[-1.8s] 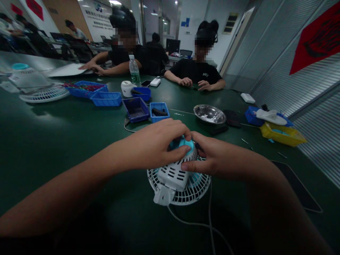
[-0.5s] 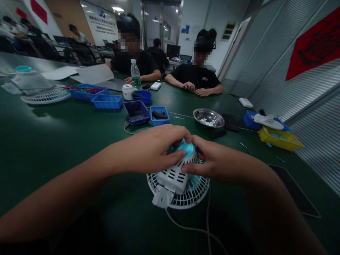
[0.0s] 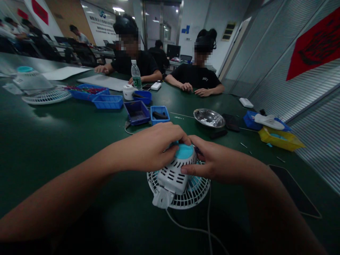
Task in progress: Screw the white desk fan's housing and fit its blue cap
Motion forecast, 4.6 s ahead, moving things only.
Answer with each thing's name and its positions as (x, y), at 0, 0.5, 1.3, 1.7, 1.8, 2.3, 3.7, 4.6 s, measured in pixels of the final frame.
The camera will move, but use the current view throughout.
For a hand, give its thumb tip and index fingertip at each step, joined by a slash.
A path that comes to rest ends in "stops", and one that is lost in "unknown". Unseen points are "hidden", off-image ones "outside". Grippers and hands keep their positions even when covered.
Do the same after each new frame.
white desk fan: (178, 180) (185, 179) (183, 177) (181, 177) (180, 177) (175, 180) (35, 123) (27, 114)
round blue cap: (184, 151) (186, 145) (176, 144) (176, 144) (175, 145) (172, 146) hidden hidden
purple-handled screwdriver: (198, 152) (209, 151) hidden hidden hidden (198, 162) (199, 167) (200, 164)
left hand: (177, 147)/(187, 147) (182, 168)/(182, 133) (169, 181)/(163, 151) (166, 183)/(162, 148) (164, 182)/(161, 148) (159, 181)/(156, 149) (27, 119)/(51, 125) (39, 110)/(56, 121)
right hand: (179, 171)/(178, 150) (190, 167)/(186, 147) (185, 172)/(189, 157) (185, 171)/(189, 158) (185, 171)/(188, 159) (184, 175)/(188, 168) (180, 182)/(186, 179) (183, 177)/(189, 177)

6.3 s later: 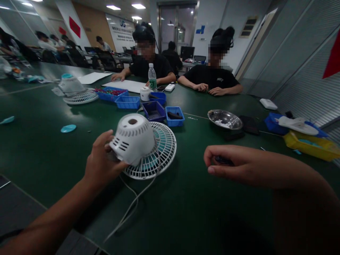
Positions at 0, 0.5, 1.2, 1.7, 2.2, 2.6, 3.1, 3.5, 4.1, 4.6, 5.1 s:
white desk fan: (142, 146) (192, 179) (208, 188) (204, 183) (206, 184) (204, 183) (201, 181) (201, 181) (203, 181) (204, 182) (209, 181)
round blue cap: (69, 128) (69, 128) (69, 128) (69, 128) (69, 128) (69, 128) (78, 125) (134, 140) (153, 142) (155, 141) (158, 139)
purple-handled screwdriver: (223, 161) (225, 154) (236, 151) (230, 147) (231, 148) (230, 147) (227, 145) (227, 145) (226, 148) (232, 148) (257, 138)
left hand: (129, 156)/(113, 132) (172, 182)/(178, 153) (143, 127)/(147, 128) (102, 130)/(99, 126) (149, 143)/(149, 138) (143, 140)/(147, 142) (93, 131)/(87, 127) (136, 143)/(142, 139) (150, 151)/(154, 151) (163, 145)/(165, 144) (223, 152)/(228, 155)
right hand: (203, 170)/(210, 174) (205, 167)/(201, 151) (211, 166)/(210, 151) (210, 165)/(208, 151) (210, 166)/(209, 151) (210, 165)/(209, 151) (207, 165)/(207, 151) (206, 166)/(207, 151) (203, 166)/(202, 153) (211, 157)/(207, 153) (245, 134)/(237, 139)

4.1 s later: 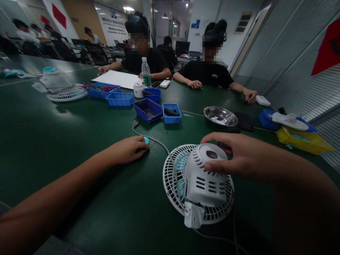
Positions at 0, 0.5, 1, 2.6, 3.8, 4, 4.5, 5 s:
white desk fan: (200, 183) (202, 184) (206, 183) (202, 182) (206, 184) stops
purple-handled screwdriver: (224, 147) (230, 146) (258, 136) hidden (263, 129) (260, 133) (257, 130) (251, 128)
small metal screw: hidden hidden hidden (219, 154) (222, 161) hidden hidden hidden
left hand: (144, 151)/(149, 151) (157, 145)/(159, 143) (222, 152)/(227, 154) (215, 157)/(215, 157) (212, 177)/(220, 165) stops
right hand: (200, 167)/(199, 152) (209, 157)/(204, 151) (246, 132)/(236, 137) unknown

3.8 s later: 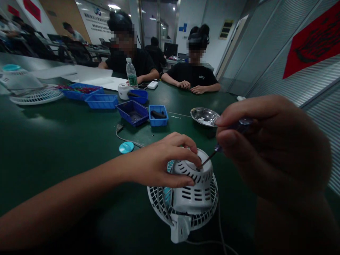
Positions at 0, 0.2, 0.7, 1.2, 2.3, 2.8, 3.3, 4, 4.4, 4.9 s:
purple-handled screwdriver: (228, 138) (226, 142) (224, 138) (219, 136) (223, 141) (218, 137) (221, 137) (226, 137) (224, 136) (226, 138)
left hand: (192, 184)/(199, 171) (191, 185)/(197, 172) (191, 185)/(197, 174) (191, 185)/(197, 172) (190, 184)/(198, 173) (192, 184)/(198, 172) (191, 184)/(198, 172) (191, 183)/(194, 171) (190, 183)/(191, 170) (190, 183)/(191, 169)
right hand: (213, 136)/(218, 133) (230, 143)/(220, 133) (219, 142)/(214, 122) (215, 141)/(209, 117) (217, 146)/(206, 123) (213, 145)/(210, 119) (212, 141)/(208, 123) (221, 142)/(209, 119) (211, 141)/(205, 119) (216, 143)/(204, 121)

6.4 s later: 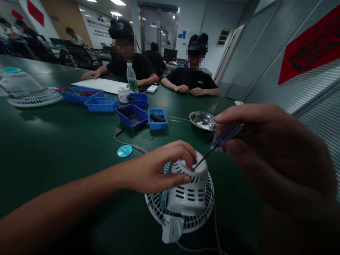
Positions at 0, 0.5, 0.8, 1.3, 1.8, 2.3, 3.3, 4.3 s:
left hand: (190, 181)/(192, 174) (191, 190)/(196, 178) stops
right hand: (225, 144)/(214, 125) (216, 146)/(215, 130) (216, 149)/(214, 126) (217, 151)/(214, 129) (216, 150)/(215, 130) (215, 153)/(211, 129) (217, 151)/(205, 128) (218, 152)/(211, 128)

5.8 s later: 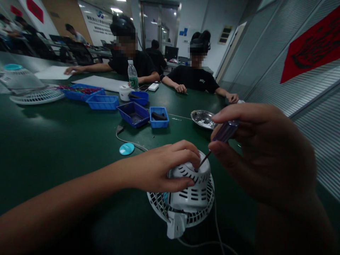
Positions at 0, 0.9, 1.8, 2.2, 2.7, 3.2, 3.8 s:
right hand: (205, 146)/(210, 124) (217, 146)/(212, 126) (216, 151)/(209, 122) (208, 147)/(211, 123) (217, 145)/(211, 119) (214, 141)/(207, 112) (214, 138)/(207, 114)

